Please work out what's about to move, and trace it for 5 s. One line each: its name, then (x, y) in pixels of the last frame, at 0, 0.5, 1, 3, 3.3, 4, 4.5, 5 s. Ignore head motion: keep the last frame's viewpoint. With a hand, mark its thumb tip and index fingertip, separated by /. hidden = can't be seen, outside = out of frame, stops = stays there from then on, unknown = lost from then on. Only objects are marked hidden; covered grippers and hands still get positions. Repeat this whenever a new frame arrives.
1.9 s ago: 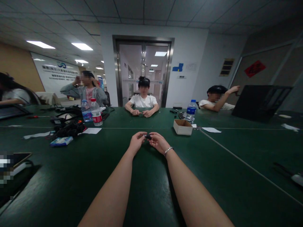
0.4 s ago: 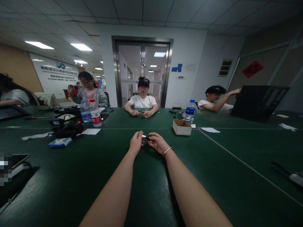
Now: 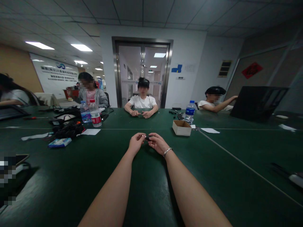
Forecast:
small black and silver gadget: (147, 138) (146, 139) (148, 136) hidden (197, 168) (149, 140) stops

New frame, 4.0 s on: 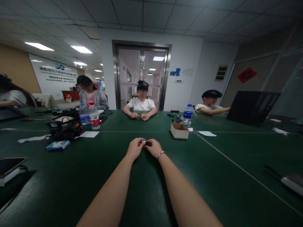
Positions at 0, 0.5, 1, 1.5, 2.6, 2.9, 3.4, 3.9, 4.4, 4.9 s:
right hand: (145, 147)/(145, 144) (146, 145)/(146, 141) (148, 143)/(148, 139) stops

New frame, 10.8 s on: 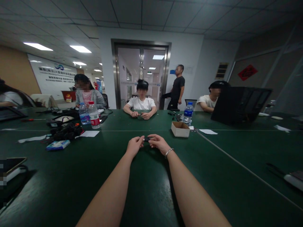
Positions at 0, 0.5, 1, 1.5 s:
left hand: (144, 137)/(143, 143) (146, 141)/(147, 137) (146, 137)/(146, 132) (147, 143)/(148, 140)
right hand: (149, 142)/(148, 137) (150, 135)/(150, 141) (148, 138)/(148, 141) (144, 148)/(146, 144)

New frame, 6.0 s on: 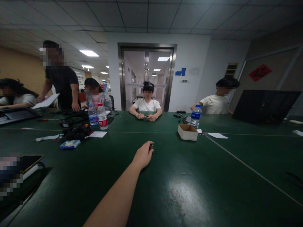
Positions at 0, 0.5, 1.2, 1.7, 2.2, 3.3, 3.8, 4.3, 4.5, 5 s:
small black and silver gadget: (151, 147) (152, 147) (148, 146) (148, 146) (154, 143) hidden (151, 143) (150, 140) (150, 139) (151, 142)
left hand: (153, 150)/(154, 144) (153, 150)/(154, 143) (149, 145)/(149, 143) (148, 142)/(148, 142) (153, 142)/(152, 141) unknown

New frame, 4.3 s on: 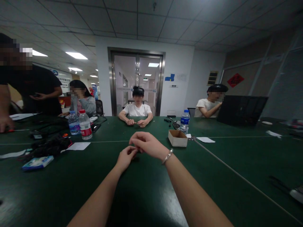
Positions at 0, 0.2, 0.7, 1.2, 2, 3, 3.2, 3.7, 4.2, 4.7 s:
right hand: (134, 144)/(132, 146) (142, 144)/(144, 145) (140, 151)/(141, 149) (139, 153)/(140, 148) (140, 154)/(141, 149) (141, 150)/(141, 153) (141, 150)/(142, 154) (140, 156)/(141, 151) (140, 151)/(142, 152) (140, 151)/(142, 152)

